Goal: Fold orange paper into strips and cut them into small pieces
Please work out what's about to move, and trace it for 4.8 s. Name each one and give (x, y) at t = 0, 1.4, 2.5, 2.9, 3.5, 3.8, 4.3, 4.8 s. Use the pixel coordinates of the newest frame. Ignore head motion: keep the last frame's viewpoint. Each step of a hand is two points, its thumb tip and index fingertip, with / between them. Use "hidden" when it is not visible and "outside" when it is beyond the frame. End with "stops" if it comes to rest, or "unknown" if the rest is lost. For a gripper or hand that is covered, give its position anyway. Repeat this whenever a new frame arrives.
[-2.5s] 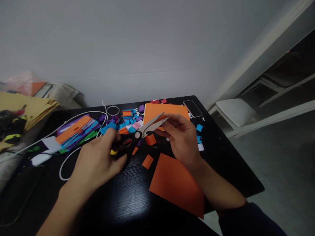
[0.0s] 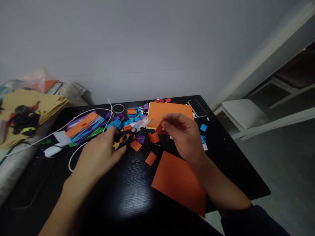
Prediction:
black-handled scissors: (133, 130) (136, 158) stops
small folded orange paper piece: (160, 127) (152, 160) (154, 164) (156, 163) (156, 162) (156, 162) (156, 162) (156, 164)
left hand: (125, 145)/(118, 140) (149, 166)/(146, 165) (154, 168)/(156, 165) (155, 167)/(155, 162) (155, 168)/(154, 163) (153, 168)/(155, 160) (153, 168)/(154, 163) (156, 169)/(153, 162)
right hand: (161, 122)/(163, 118) (155, 166)/(156, 162) (156, 165)/(157, 163) (156, 168)/(156, 161) (157, 166)/(156, 158) (157, 167)/(156, 158) (156, 167)/(158, 161) (157, 166)/(157, 168)

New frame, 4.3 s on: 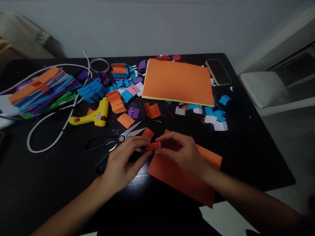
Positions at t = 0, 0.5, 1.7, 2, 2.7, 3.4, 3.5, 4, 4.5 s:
small folded orange paper piece: (154, 146) (153, 149) (154, 150) (154, 155) (112, 96) stops
left hand: (149, 151)/(151, 145) (152, 153)/(150, 144) (153, 159)/(160, 143) (154, 163)/(161, 147) (121, 100)/(104, 102) (119, 122)/(116, 128) (133, 131)/(128, 135) (137, 133)/(137, 135) (129, 124)/(122, 118)
right hand: (154, 152)/(156, 143) (154, 150)/(155, 152) (156, 149)/(156, 151) (151, 156)/(154, 151) (153, 151)/(154, 149) (163, 148)/(154, 153) (159, 145)/(156, 145) (155, 141)/(154, 128) (140, 147)/(145, 126)

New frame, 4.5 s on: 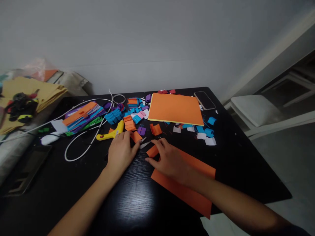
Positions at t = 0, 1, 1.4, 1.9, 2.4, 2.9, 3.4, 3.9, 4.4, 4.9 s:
small folded orange paper piece: (136, 137) (143, 146) (149, 152) (148, 149) (149, 152) (153, 153) (155, 156) (152, 152) (148, 148) (148, 147)
small folded orange paper piece: (153, 151) (160, 147) (160, 146) (155, 149) (153, 159) (154, 159) (155, 162) (152, 158) (150, 153) (150, 152)
stack of folded orange paper pieces: (156, 129) (156, 129) (156, 129) (156, 129) (156, 129) (156, 129) (156, 129) (156, 129) (157, 132) (155, 138)
left hand: (139, 140)/(133, 136) (147, 146)/(147, 147) (152, 152)/(150, 153) (152, 149)/(145, 146) (152, 152)/(146, 146) (153, 155)/(150, 153) (155, 157)/(150, 157) (152, 154)/(147, 154) (149, 150)/(145, 149) (149, 150)/(145, 148)
right hand: (147, 159)/(151, 141) (158, 148)/(157, 145) (158, 147)/(159, 146) (155, 155)/(153, 141) (157, 151)/(154, 147) (156, 153)/(156, 150) (158, 157)/(158, 152) (161, 151)/(157, 146) (158, 129)/(152, 129) (157, 136)/(153, 137)

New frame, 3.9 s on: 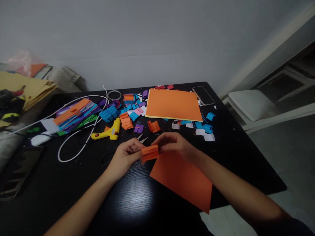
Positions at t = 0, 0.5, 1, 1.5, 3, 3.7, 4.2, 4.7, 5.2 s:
small folded orange paper piece: (150, 151) (146, 146) (146, 145) (142, 144) (139, 149) hidden hidden hidden hidden
small folded orange paper piece: (150, 157) (148, 151) (148, 150) (144, 148) hidden hidden hidden hidden hidden
stack of folded orange paper pieces: (154, 127) (154, 129) (153, 136) (153, 144) (148, 151) (144, 154) (147, 164) (143, 150) (145, 149)
left hand: (150, 152)/(145, 152) (147, 148)/(142, 147) (147, 148)/(142, 146) (142, 145)/(136, 142) (139, 151)/(132, 146) (144, 155)/(137, 146) (140, 167)/(140, 159) (144, 151)/(141, 150) (143, 147)/(142, 146)
right hand: (159, 149)/(155, 144) (156, 126)/(149, 126) (155, 133)/(151, 134) (152, 138)/(152, 135) (148, 147)/(149, 141) (147, 154)/(148, 146) (155, 160)/(150, 152) (153, 146)/(150, 143) (152, 145)/(151, 146)

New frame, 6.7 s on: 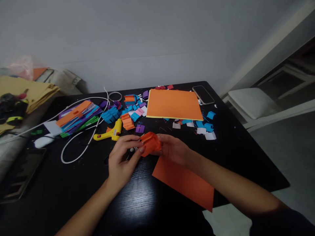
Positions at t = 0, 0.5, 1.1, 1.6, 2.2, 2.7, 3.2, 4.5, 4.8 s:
stack of folded orange paper pieces: (150, 144) (149, 147) (148, 148) (149, 148) (149, 149) (149, 151) (149, 150) (151, 147) (151, 146)
left hand: (141, 147)/(143, 146) (139, 146)/(138, 147) (140, 148)/(139, 151) (141, 147)/(141, 146) (140, 147)/(141, 147) (142, 147)/(140, 147) (143, 148)/(144, 147) (149, 152)/(150, 145) (149, 153)/(151, 147)
right hand: (156, 137)/(149, 138) (154, 140)/(147, 142) (153, 144)/(150, 143) (153, 145)/(150, 144) (153, 145)/(149, 143) (152, 147)/(148, 145) (153, 144)/(148, 144) (153, 140)/(153, 142) (153, 140)/(152, 142)

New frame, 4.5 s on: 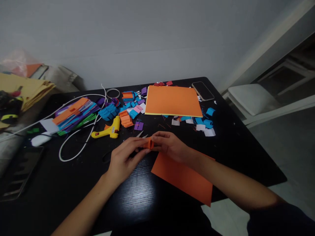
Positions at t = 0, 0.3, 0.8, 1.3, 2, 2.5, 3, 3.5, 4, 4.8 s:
stack of folded orange paper pieces: (149, 144) (149, 143) (150, 143) (151, 144) (151, 144) (149, 138) (147, 140) (146, 141) (147, 140) (155, 121)
left hand: (147, 149)/(149, 143) (148, 150)/(150, 144) (148, 152)/(149, 146) (149, 152)/(151, 146) (151, 152)/(152, 146) (148, 148)/(150, 146) (147, 143)/(143, 143) (146, 139)/(144, 140) (144, 137)/(143, 136) (148, 142)/(150, 140)
right hand: (152, 137)/(152, 139) (151, 137)/(151, 139) (151, 138)/(150, 141) (151, 140)/(150, 142) (150, 140)/(150, 142) (146, 148)/(152, 141) (150, 138)/(151, 133) (153, 137)/(150, 134) (152, 140)/(149, 134) (157, 121)/(159, 118)

